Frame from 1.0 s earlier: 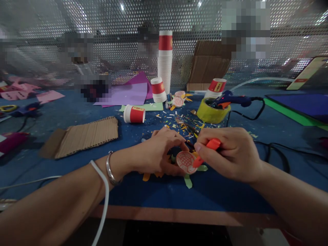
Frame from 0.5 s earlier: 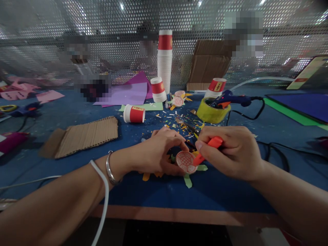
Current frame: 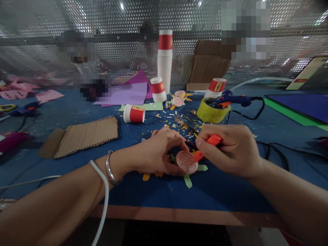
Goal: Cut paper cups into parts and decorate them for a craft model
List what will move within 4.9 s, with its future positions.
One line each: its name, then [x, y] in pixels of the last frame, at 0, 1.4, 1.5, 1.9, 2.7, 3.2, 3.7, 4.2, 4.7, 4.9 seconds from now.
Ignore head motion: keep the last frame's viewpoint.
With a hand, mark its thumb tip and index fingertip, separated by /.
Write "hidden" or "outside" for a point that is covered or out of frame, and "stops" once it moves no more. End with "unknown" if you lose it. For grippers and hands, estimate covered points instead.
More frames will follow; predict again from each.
patterned cup-base craft with paper legs: [187, 163] [187, 163] [187, 163] [187, 163] [187, 163] [188, 164] [169, 137] [156, 123] [166, 130] [169, 136]
orange-red marker: [207, 147] [207, 150] [206, 150] [205, 151] [204, 149] [212, 131] [193, 131] [179, 142] [182, 157] [182, 157]
right hand: [199, 141]/[208, 156] [197, 144]/[208, 158] [197, 144]/[209, 159] [195, 144]/[208, 160] [193, 141]/[202, 154] [205, 123]/[207, 134] [193, 128]/[194, 132] [184, 144]/[186, 147] [184, 136]/[186, 139] [185, 133]/[188, 138]

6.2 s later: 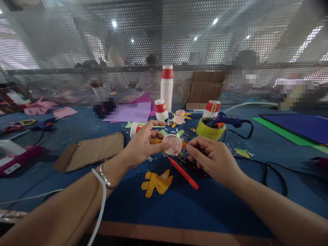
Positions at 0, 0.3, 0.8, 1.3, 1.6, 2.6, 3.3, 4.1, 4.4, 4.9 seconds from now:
patterned cup-base craft with paper legs: [172, 144] [173, 145] [171, 143] [172, 145] [170, 141] [179, 121] [180, 111] [178, 115] [182, 109] [183, 110]
left hand: [173, 146]/[165, 125] [173, 147]/[167, 127] [172, 140]/[168, 127] [173, 141]/[166, 125] [171, 139]/[158, 118] [163, 131]/[148, 117] [161, 131]/[153, 119] [157, 129]/[151, 118] stops
right hand: [186, 147]/[189, 155] [186, 147]/[190, 156] [185, 147]/[188, 157] [185, 149]/[189, 159] [183, 149]/[189, 160] [178, 124]/[181, 117] [179, 110]/[182, 107] [178, 113]/[178, 109] [183, 105]/[185, 102] [183, 103]/[186, 100]

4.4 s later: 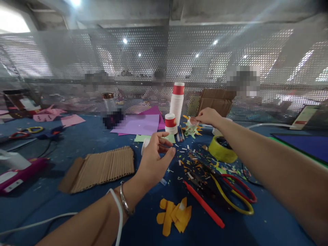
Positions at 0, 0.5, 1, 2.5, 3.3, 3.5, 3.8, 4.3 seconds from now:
red and white paper cup: [171, 122] [171, 122] [171, 122] [170, 120] [173, 124] [175, 125] [189, 135] [189, 137]
red and white paper cup: hidden hidden hidden hidden [206, 143] [207, 143] [214, 151] [214, 151]
left hand: [174, 149]/[168, 136] [174, 149]/[168, 136] [166, 142]/[162, 132] [177, 118]/[172, 116] [178, 120]/[174, 124] [180, 121]/[176, 126] [196, 129]/[192, 134] [195, 127]/[194, 132]
right hand: [195, 120]/[196, 117] [195, 118]/[197, 115] [183, 190]/[178, 189] [193, 204]/[185, 210] [203, 152]/[201, 152] [204, 149]/[202, 146] [212, 144]/[210, 143] [215, 147]/[215, 146]

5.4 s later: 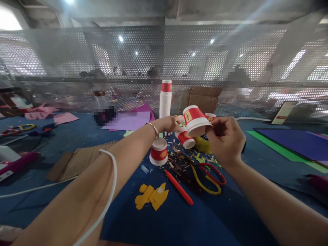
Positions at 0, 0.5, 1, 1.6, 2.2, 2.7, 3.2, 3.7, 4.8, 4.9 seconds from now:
red paper cup with base cut off: [141, 143] [141, 143] [141, 143] [134, 136] [155, 124] [205, 107] [214, 115] [212, 115] [208, 119] [207, 120]
red and white paper cup: [159, 152] [159, 152] [159, 152] [159, 152] [159, 152] [159, 151] [160, 151] [159, 145] [163, 140] [164, 140]
red and white paper cup: [185, 139] [165, 117] [152, 120] stops
red and white paper cup: [197, 121] [190, 125] [180, 132] [158, 123] stops
left hand: [181, 132]/[182, 128] [163, 114]/[163, 112] [154, 115]/[153, 113] [135, 141]/[136, 132] [160, 133]/[157, 121] [162, 146]/[160, 133] [163, 156]/[161, 134] [163, 148]/[159, 137] [167, 144]/[163, 131] [169, 147]/[165, 132]
right hand: [208, 128]/[212, 126] [202, 132]/[205, 132] [192, 137]/[195, 137] [169, 134]/[170, 132] [167, 129]/[166, 122] [210, 107]/[210, 108] [218, 108]/[218, 108] [215, 108]/[214, 109] [172, 132]/[171, 129] [168, 140]/[168, 135]

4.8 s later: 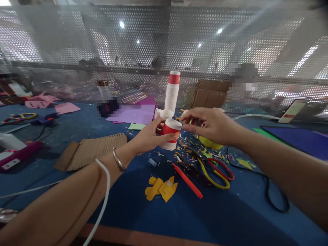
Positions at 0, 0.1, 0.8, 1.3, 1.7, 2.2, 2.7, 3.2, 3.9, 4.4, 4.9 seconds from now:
red and white paper cup: [171, 133] [172, 134] [196, 131] [190, 133] [181, 132] [173, 125] [174, 123] [180, 134] [179, 140] [184, 141] [185, 128]
red and white paper cup: hidden hidden [169, 137] [159, 132] [158, 121] stops
small dark thread snips: hidden hidden hidden hidden hidden hidden [196, 144] [202, 131] [209, 130] [205, 131] [218, 128]
left hand: [177, 137]/[172, 124] [180, 141]/[174, 126] [170, 152]/[177, 126] [167, 142]/[169, 128] [185, 132]/[180, 129] [177, 128]/[165, 117] [178, 132]/[165, 119] [188, 148]/[172, 129] [187, 146]/[179, 128] [186, 143]/[176, 136] [186, 136]/[175, 131]
right hand: [183, 125]/[182, 123] [179, 133]/[179, 128] [205, 124]/[208, 124] [200, 127]/[204, 126] [188, 143]/[194, 134] [193, 170]/[195, 172] [195, 150]/[198, 150] [194, 136]/[197, 138] [196, 134]/[199, 136] [193, 137]/[195, 137] [205, 125]/[209, 130]

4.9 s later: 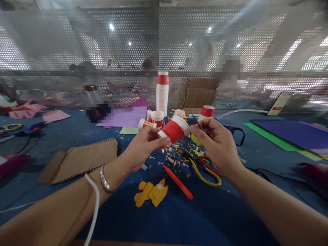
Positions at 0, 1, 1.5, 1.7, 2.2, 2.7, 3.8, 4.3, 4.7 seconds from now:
red and white paper cup: [174, 130] [165, 126] [166, 127] [167, 128] [170, 130] [170, 129] [168, 129] stops
small dark thread snips: [203, 128] [171, 144] [171, 145] [171, 144] [175, 144] [174, 146] stops
left hand: [172, 139]/[163, 134] [167, 141]/[152, 129] [167, 141]/[154, 131] [168, 143]/[157, 130] [170, 141]/[159, 131] [169, 142]/[158, 129] stops
right hand: [190, 127]/[196, 131] [170, 144]/[177, 154] [170, 144]/[178, 156] [171, 143]/[178, 156] [173, 138]/[177, 152] [172, 140]/[177, 155] stops

